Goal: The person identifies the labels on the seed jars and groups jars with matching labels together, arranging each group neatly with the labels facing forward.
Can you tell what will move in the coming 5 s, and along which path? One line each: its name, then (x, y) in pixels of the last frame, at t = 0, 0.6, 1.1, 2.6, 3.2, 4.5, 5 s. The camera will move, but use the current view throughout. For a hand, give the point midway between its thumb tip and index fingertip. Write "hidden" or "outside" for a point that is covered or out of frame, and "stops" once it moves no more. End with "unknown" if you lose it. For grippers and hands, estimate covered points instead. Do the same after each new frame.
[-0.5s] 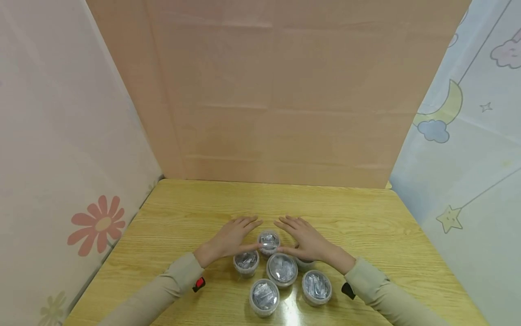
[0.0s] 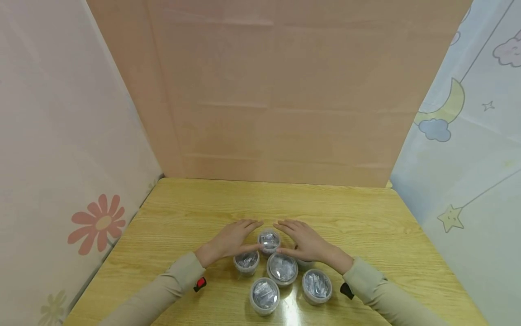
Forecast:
small clear seed jar with purple label: (269, 242) (269, 242) (269, 241) (270, 239) (271, 237) (274, 232) (273, 231)

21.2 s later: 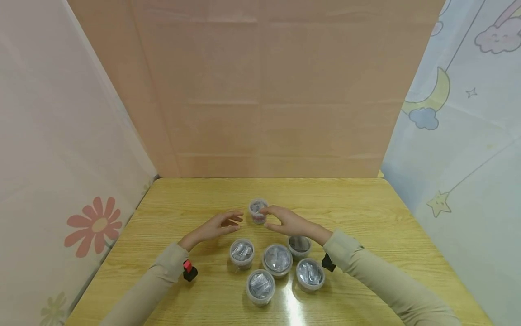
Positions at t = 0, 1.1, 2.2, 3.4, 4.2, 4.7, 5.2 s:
left hand: (243, 223) (242, 230) (241, 234) (243, 247) (243, 254) (244, 254) (246, 250)
right hand: (266, 221) (261, 229) (258, 237) (258, 247) stops

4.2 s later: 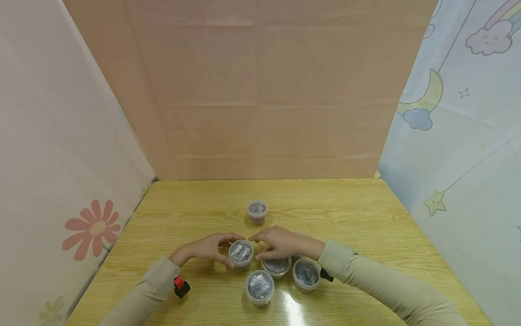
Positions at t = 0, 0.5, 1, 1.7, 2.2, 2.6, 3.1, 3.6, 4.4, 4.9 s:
small clear seed jar with purple label: (241, 254) (241, 254) (243, 251) (245, 248) (246, 245) (247, 241) (248, 238) (251, 232) (254, 231) (257, 228)
left hand: (242, 255) (243, 255) (245, 251) (246, 248) (247, 245) (248, 239) (249, 236) (250, 228) (253, 226) (256, 224)
right hand: (255, 252) (255, 253) (254, 251) (252, 248) (252, 243) (254, 238) (255, 234) (257, 229) (261, 227) (266, 224)

